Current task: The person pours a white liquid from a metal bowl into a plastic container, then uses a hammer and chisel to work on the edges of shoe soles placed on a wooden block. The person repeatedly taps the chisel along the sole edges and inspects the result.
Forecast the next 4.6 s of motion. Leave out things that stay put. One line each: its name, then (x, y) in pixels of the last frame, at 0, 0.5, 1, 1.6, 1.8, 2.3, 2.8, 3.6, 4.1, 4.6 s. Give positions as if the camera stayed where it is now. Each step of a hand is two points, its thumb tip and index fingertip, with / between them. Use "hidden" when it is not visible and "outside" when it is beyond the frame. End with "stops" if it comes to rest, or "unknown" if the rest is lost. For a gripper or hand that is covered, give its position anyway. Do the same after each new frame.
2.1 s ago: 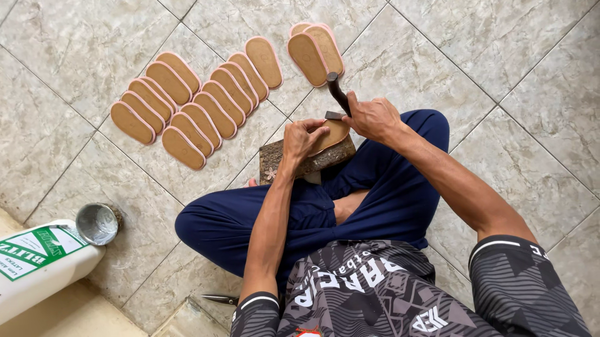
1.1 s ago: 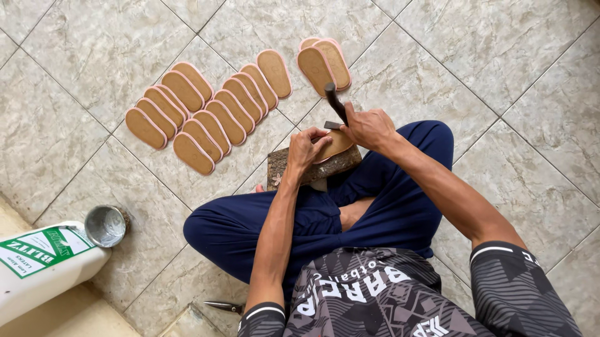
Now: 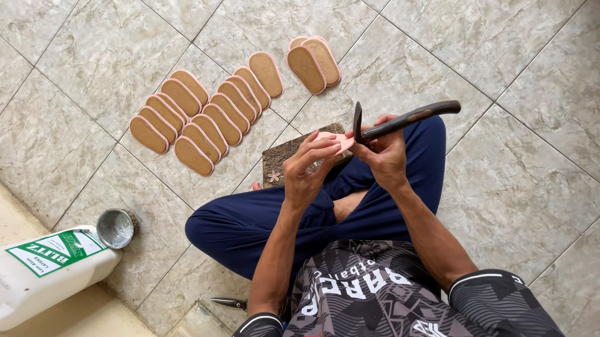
hammer with dark curved handle: (396, 124) (393, 121) (350, 94) (349, 99) (345, 96) (348, 96) (338, 109) (348, 102) (340, 106) (335, 102)
left hand: (339, 155)/(338, 146) (332, 140)/(325, 130) (326, 131)/(324, 126) (327, 129)/(323, 122) (326, 131)/(321, 127) (329, 128)/(322, 119) (328, 132)/(323, 127) (328, 130)/(318, 118) (325, 130)/(320, 124) (324, 131)/(318, 126)
right hand: (355, 143)/(377, 124) (361, 121)/(367, 125) (341, 120)/(360, 96) (346, 123)/(358, 98) (344, 119)/(355, 92) (346, 120)/(357, 97) (345, 130)/(352, 104) (345, 125)/(356, 98) (340, 127)/(349, 101) (338, 124)/(344, 94)

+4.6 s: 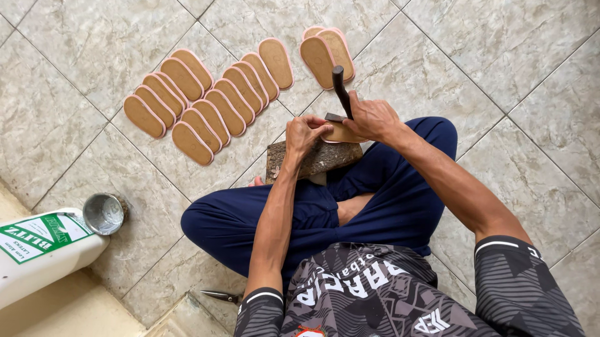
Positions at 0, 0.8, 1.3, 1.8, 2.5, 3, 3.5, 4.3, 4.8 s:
hammer with dark curved handle: (344, 97) (345, 96) (344, 95) (369, 101) (345, 95) stops
tan shoe sole with pink edge: (342, 133) (346, 134) (346, 134) (346, 138) (343, 144) (343, 143) (340, 145) stops
right hand: (345, 121)/(354, 90) (346, 121)/(356, 100) (344, 119)/(353, 97) (350, 129)/(371, 103) (341, 123)/(358, 95) stops

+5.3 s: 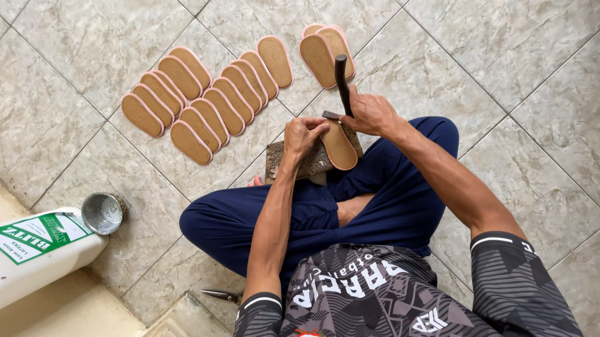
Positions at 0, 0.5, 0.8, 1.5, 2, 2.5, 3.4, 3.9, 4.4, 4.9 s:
hammer with dark curved handle: (344, 93) (360, 91) (354, 90) (350, 89) (360, 89) (350, 94) (352, 94) (354, 90) (360, 89) (348, 95)
right hand: (343, 119)/(354, 90) (351, 115)/(365, 89) (347, 116)/(363, 90) (348, 116)/(362, 92) (354, 116)/(367, 93) (349, 120)/(360, 89) (354, 118)/(362, 94) (351, 118)/(362, 85) (356, 115)/(366, 91) (350, 121)/(359, 95)

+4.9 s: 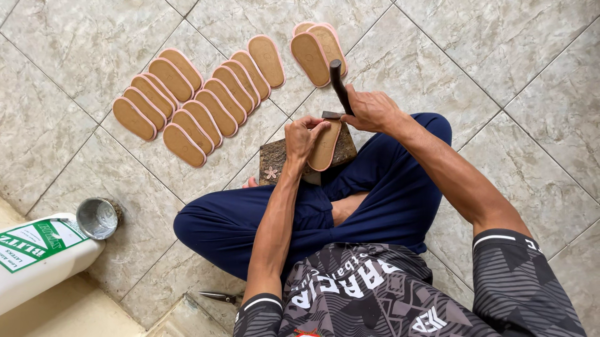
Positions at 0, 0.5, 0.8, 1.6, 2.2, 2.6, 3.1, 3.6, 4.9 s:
hammer with dark curved handle: (341, 93) (344, 87) (340, 90) (338, 96) (344, 91) (338, 103) (335, 102) (332, 108) (374, 119)
left hand: (327, 123)/(321, 120) (326, 123)/(322, 115) (326, 124)/(321, 119) (327, 125)/(321, 119) (331, 133)/(322, 119) (332, 133)/(323, 122) (328, 136)/(318, 127) (317, 144)/(305, 136) (331, 148)/(322, 135)
right hand: (344, 119)/(352, 92) (345, 114)/(354, 87) (344, 116)/(353, 93) (344, 118)/(350, 95) (345, 115)/(353, 87) (345, 120)/(350, 99) (339, 124)/(345, 97) (335, 130)/(343, 104) (356, 139)/(372, 131)

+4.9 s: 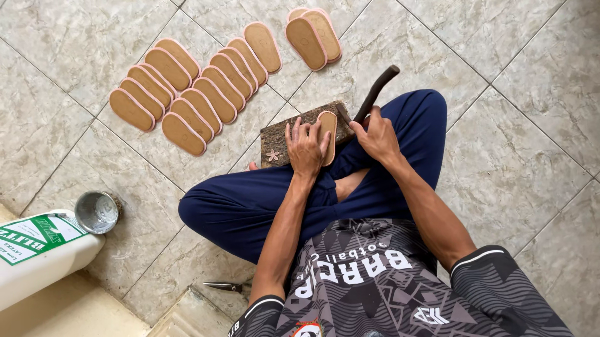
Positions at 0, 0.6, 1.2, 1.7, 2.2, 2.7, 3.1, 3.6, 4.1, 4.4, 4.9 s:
hammer with dark curved handle: (368, 101) (348, 107) (361, 101) (354, 102) (333, 114) (354, 107) (386, 127) (399, 141) (414, 150) (414, 143) (391, 152)
tan shoe sole with pink edge: (325, 138) (327, 139) (327, 136) (324, 135) (323, 137) (323, 137) (317, 127) (321, 129) (318, 137) (315, 143) (319, 150)
left hand: (328, 132)/(319, 120) (330, 133)/(321, 123) (334, 135)/(320, 123) (335, 135)/(313, 116) (317, 130)/(300, 116) (317, 128)/(302, 117) (311, 136)/(309, 130) (312, 147)/(312, 140) (317, 152)/(317, 140) (320, 150)/(319, 136) (327, 155)/(321, 135)
right hand: (352, 121)/(367, 113) (347, 128)/(357, 113) (350, 121)/(363, 109) (345, 121)/(354, 114) (335, 129)/(341, 121) (338, 127)/(343, 122) (344, 147)/(350, 134) (348, 157)/(354, 145) (360, 158)/(369, 146) (364, 159)/(371, 145) (353, 162)/(358, 149)

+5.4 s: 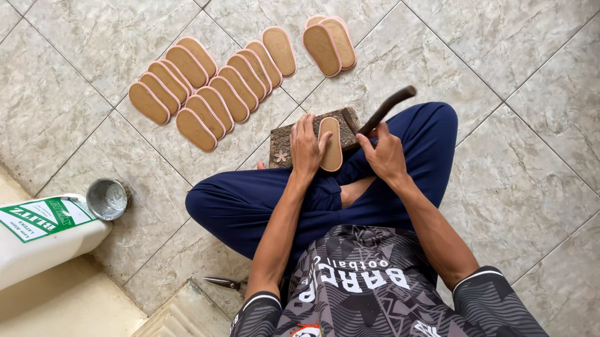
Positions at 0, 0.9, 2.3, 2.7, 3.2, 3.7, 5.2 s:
hammer with dark curved handle: (377, 117) (368, 102) (371, 109) (360, 114) (386, 116) (347, 106) (324, 105)
tan shoe sole with pink edge: (330, 144) (328, 130) (317, 132) (332, 158) (310, 125) (313, 141) (315, 140)
left hand: (330, 134)/(315, 117) (334, 143)/(327, 120) (322, 138)/(312, 122) (329, 147)/(322, 136) (304, 132)/(291, 122) (307, 146)/(300, 134) (317, 141)/(308, 150)
right hand: (358, 134)/(368, 126) (354, 123)/(363, 118) (355, 126)/(363, 122) (340, 137)/(349, 133) (360, 129)/(366, 128) (338, 122)/(347, 112) (330, 122)/(335, 118)

